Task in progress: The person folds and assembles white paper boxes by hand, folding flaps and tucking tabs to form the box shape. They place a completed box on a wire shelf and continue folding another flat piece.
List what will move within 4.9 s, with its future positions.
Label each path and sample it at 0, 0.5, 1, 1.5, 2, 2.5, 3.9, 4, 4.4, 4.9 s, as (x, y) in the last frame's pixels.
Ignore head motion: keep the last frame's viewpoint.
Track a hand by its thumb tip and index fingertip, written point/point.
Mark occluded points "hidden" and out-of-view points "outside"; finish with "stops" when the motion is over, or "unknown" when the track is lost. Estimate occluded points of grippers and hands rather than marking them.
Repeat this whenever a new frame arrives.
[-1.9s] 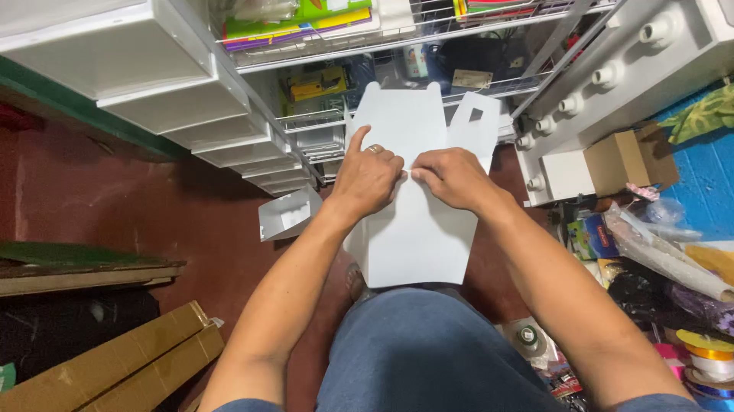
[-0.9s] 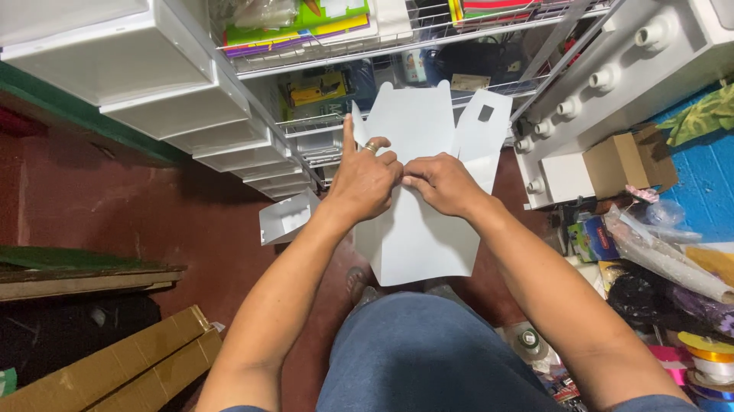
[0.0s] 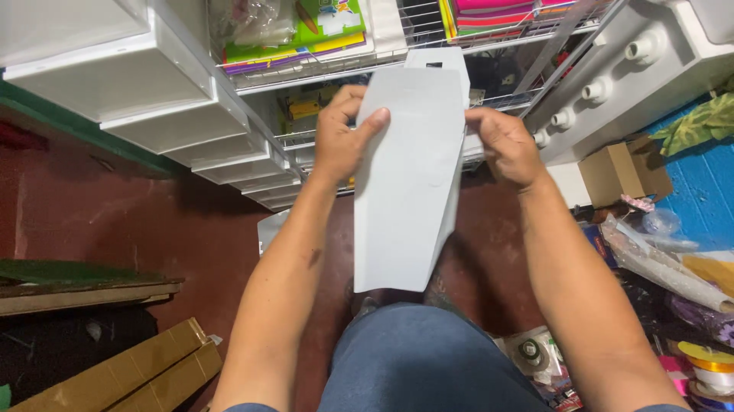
white paper box with tabbed flaps: (408, 177) (398, 195) (397, 200) (391, 205) (379, 199) (353, 187) (343, 161) (360, 160) (397, 176) (415, 205)
left hand: (386, 114)/(386, 110) (396, 149)/(399, 145) (374, 142)/(382, 139) (374, 141)/(380, 139) (373, 142)/(380, 140) (338, 128)/(346, 128) (300, 137)/(277, 109) (307, 137)/(284, 99) (360, 121)/(351, 70) (400, 175)/(398, 136)
right hand: (482, 122)/(458, 121) (417, 139)/(421, 119) (401, 137)/(426, 94) (381, 160)/(386, 132) (386, 155)/(381, 138) (358, 130)/(354, 122) (344, 99)/(345, 107) (353, 98)/(358, 105) (417, 100)/(430, 63) (439, 160)/(440, 140)

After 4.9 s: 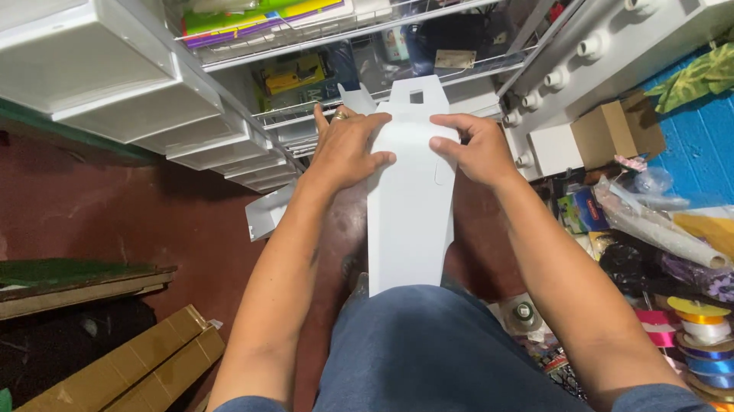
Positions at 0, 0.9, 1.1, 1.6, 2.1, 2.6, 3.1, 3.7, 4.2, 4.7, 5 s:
white paper box with tabbed flaps: (411, 192) (410, 196) (409, 197) (408, 191) (403, 191) (403, 193) (407, 196) (379, 157) (433, 198) (411, 188) (408, 196)
left hand: (393, 162)/(389, 119) (404, 157)/(398, 154) (410, 155)/(405, 154) (396, 149)/(395, 152) (385, 158)/(369, 155) (370, 159)/(369, 149) (367, 124)/(353, 91) (349, 104)/(308, 76) (405, 125)/(382, 61) (398, 129)/(400, 130) (399, 125)/(401, 132)
right hand: (433, 143)/(433, 121) (423, 152)/(418, 145) (412, 154)/(418, 154) (427, 148)/(430, 149) (429, 150)/(438, 150) (438, 148)/(441, 150) (394, 161)/(396, 158) (421, 139)/(433, 127) (459, 135)/(462, 130) (417, 139)/(419, 137) (413, 136)/(415, 129)

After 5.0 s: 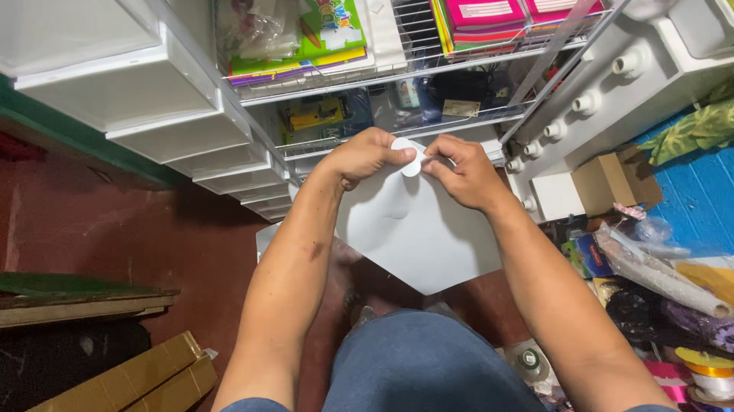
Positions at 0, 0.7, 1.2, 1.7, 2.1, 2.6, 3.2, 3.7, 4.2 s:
white paper box with tabbed flaps: (419, 220) (410, 204) (417, 209) (408, 223) (407, 221) (409, 229) stops
left hand: (414, 155)/(415, 163) (384, 161)/(351, 110) (385, 115)/(380, 138) (379, 138)/(382, 144) (382, 163)/(385, 154) (404, 171)/(399, 169) (409, 174)/(406, 169) (408, 165)/(409, 161) (406, 164)/(401, 166)
right hand: (426, 166)/(428, 160) (467, 146)/(467, 145) (476, 126)/(476, 128) (447, 149)/(447, 153) (449, 148)/(448, 152) (398, 154)/(384, 117) (404, 155)/(382, 135) (404, 154)/(404, 135) (399, 145)/(400, 129)

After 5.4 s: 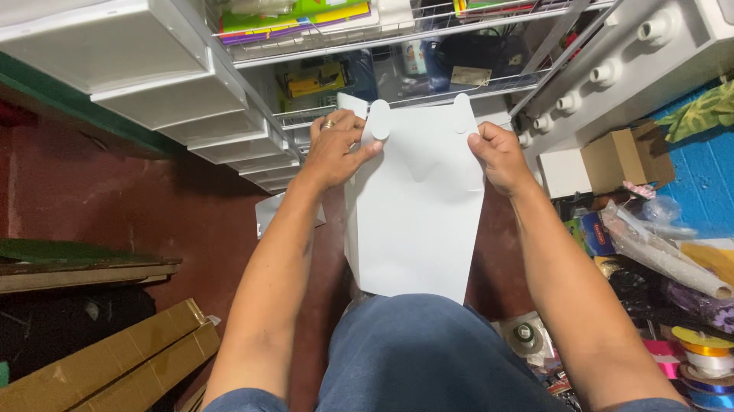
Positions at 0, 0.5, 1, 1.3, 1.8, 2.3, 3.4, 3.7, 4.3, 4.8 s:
white paper box with tabbed flaps: (415, 200) (418, 200) (419, 210) (424, 198) (445, 187) (449, 196) (445, 221) (440, 219) (433, 212) (420, 207)
left hand: (381, 149)/(376, 143) (386, 155)/(380, 127) (394, 190)/(384, 153) (369, 136)/(376, 130) (402, 125)/(384, 109) (403, 156)/(395, 92) (420, 183)/(405, 164) (419, 172)/(406, 165) (409, 160)/(396, 164) (429, 157)/(420, 157)
right hand: (471, 136)/(466, 143) (468, 145)/(466, 126) (456, 174)/(460, 153) (471, 174)/(472, 153) (509, 144)/(513, 124) (503, 145)/(507, 125) (449, 172)/(447, 161) (438, 167)/(444, 165) (443, 160)/(451, 162) (436, 154)/(448, 157)

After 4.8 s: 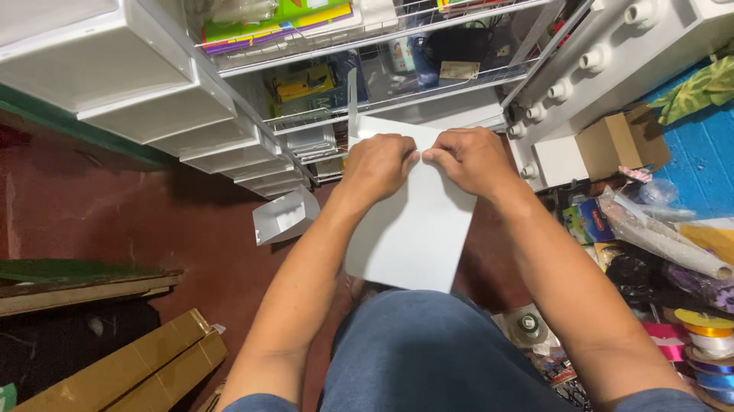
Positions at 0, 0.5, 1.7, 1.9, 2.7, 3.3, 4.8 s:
white paper box with tabbed flaps: (413, 206) (409, 204) (407, 200) (422, 201) (420, 200) (401, 161) (404, 209)
left hand: (418, 154)/(410, 155) (415, 152)/(405, 156) (386, 155)/(374, 152) (376, 163)/(367, 164) (393, 158)/(387, 157) (358, 116)/(329, 78) (397, 171)/(384, 136)
right hand: (425, 151)/(438, 154) (435, 153)/(444, 155) (450, 142)/(453, 144) (463, 137)/(466, 139) (415, 155)/(418, 156) (452, 148)/(440, 147) (420, 161)/(419, 139)

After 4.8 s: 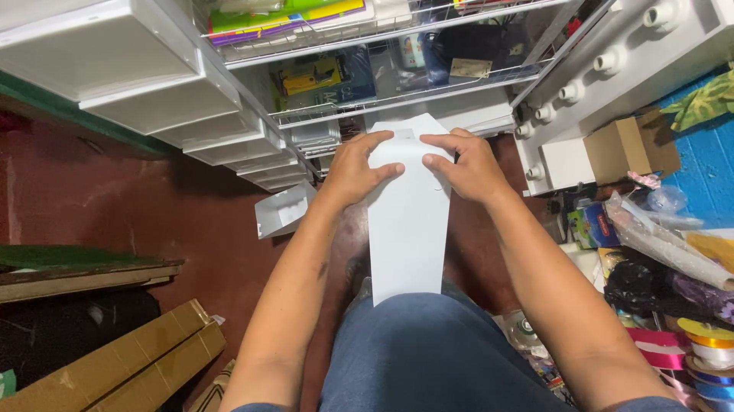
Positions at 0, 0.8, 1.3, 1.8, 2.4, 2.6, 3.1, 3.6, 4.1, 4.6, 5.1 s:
white paper box with tabbed flaps: (408, 208) (408, 210) (407, 211) (408, 212) (409, 167) (408, 168) (423, 175) (404, 162) (413, 151) (423, 179) (410, 196)
left hand: (403, 170)/(390, 134) (403, 167)/(397, 159) (407, 158)/(402, 163) (396, 162)/(389, 159) (398, 168)/(382, 166) (402, 176)/(377, 173) (376, 157)/(378, 161) (357, 148)/(340, 132) (361, 146)/(335, 123) (375, 155)/(348, 99) (367, 137)/(361, 138)
right hand: (426, 161)/(425, 138) (426, 160)/(425, 158) (408, 163)/(414, 163) (420, 157)/(428, 156) (442, 162)/(445, 156) (444, 161)/(449, 156) (463, 165)/(447, 159) (462, 167)/(467, 153) (483, 141)/(474, 126) (471, 138)/(456, 126) (405, 140)/(395, 115)

